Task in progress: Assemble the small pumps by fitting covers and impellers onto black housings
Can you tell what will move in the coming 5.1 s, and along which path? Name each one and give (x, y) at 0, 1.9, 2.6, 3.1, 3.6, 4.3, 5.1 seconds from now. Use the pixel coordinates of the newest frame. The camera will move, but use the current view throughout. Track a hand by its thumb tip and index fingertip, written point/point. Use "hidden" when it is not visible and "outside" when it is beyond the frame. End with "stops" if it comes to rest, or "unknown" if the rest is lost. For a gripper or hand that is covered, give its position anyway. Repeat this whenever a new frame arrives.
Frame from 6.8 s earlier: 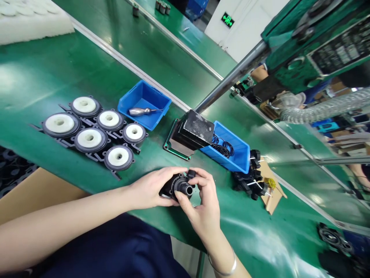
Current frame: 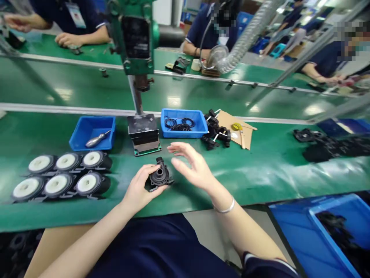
black pump housing with white rotor: (90, 185) (90, 185) (90, 185) (90, 185) (100, 181) (148, 176) (150, 179)
black pump cover with shaft: hidden hidden hidden (191, 145) (182, 145) (166, 154) (139, 163)
right hand: (172, 161)/(171, 146) (248, 158)/(251, 149) (216, 148)/(212, 147) (189, 149)/(190, 144) (180, 146)/(182, 141) (170, 143)/(165, 149) (137, 162)/(144, 159)

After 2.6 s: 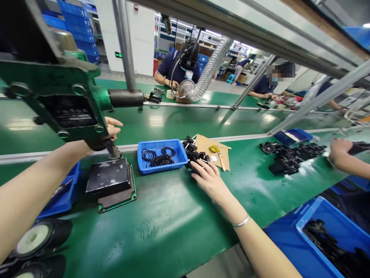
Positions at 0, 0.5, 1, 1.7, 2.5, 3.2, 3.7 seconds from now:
black pump housing with white rotor: (32, 270) (32, 270) (47, 261) (124, 230) (127, 237) (124, 240) (122, 245)
black pump cover with shaft: hidden (170, 186) (160, 187) (141, 207) (102, 235) (106, 241) (112, 242)
left hand: (121, 125)/(120, 127) (74, 192)/(68, 164) outside/(35, 260) (120, 260)/(114, 222) (121, 261)/(106, 213) (120, 259)/(109, 216) (116, 261)/(111, 237)
right hand: (198, 179)/(193, 178) (168, 193)/(169, 183) (157, 191)/(160, 182) (144, 193)/(139, 199) (98, 235)/(110, 225) (103, 252)/(106, 235) (107, 252)/(115, 237)

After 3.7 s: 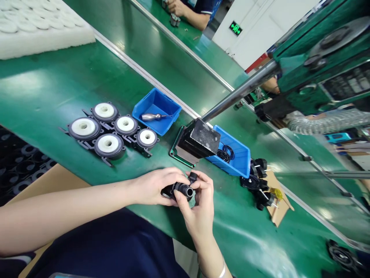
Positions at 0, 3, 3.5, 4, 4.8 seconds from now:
black pump housing with white rotor: (170, 191) (209, 127) (183, 173) (162, 166) (180, 186)
black pump cover with shaft: (185, 189) (238, 124) (212, 200) (181, 181) (197, 188)
left hand: (178, 202)/(189, 186) (233, 148)/(230, 120) (196, 191)/(231, 189) (186, 194)/(197, 174) (190, 200)/(198, 181)

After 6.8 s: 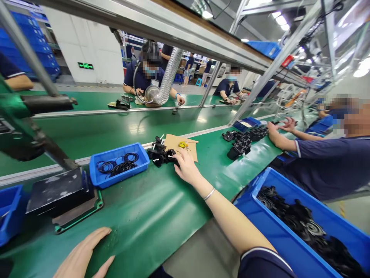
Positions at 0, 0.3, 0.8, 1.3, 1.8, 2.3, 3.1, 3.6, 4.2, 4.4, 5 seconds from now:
black pump cover with shaft: hidden (174, 164) (176, 186) (108, 239) (121, 205) (110, 203) (53, 236) (53, 246) (50, 248) (51, 248) (55, 230)
left hand: (107, 256)/(107, 230) (76, 261)/(70, 235) outside/(12, 237) (88, 250)/(88, 220) (82, 252)/(74, 219) (84, 255)/(72, 220) (80, 260)/(62, 222) (82, 259)/(66, 222) (80, 259)/(67, 223) (79, 259)/(66, 224) (80, 260)/(69, 224)
right hand: (177, 165)/(173, 156) (174, 165)/(170, 156) (171, 183)/(172, 184) (105, 230)/(106, 220) (120, 193)/(116, 202) (113, 196)/(107, 200) (43, 239)/(56, 227) (53, 257)/(48, 240) (51, 258)/(44, 244) (51, 262)/(44, 247) (54, 229)/(51, 225)

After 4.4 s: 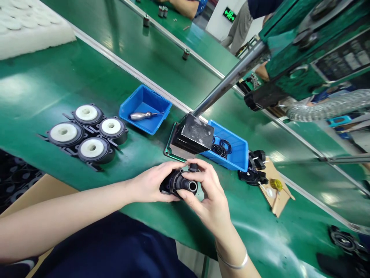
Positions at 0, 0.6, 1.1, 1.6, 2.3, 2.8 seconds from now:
black pump housing with white rotor: (170, 183) (178, 184) (172, 183) (170, 184) stops
black pump cover with shaft: (186, 183) (204, 180) (187, 182) (184, 183) stops
left hand: (179, 198)/(186, 167) (180, 200)/(185, 168) (179, 199)/(183, 171) (179, 197)/(184, 169) (178, 196)/(185, 177) (178, 197)/(187, 178)
right hand: (180, 190)/(184, 178) (204, 179)/(200, 171) (182, 186)/(186, 175) (177, 187)/(182, 177) (177, 187)/(189, 181) (178, 186)/(188, 181)

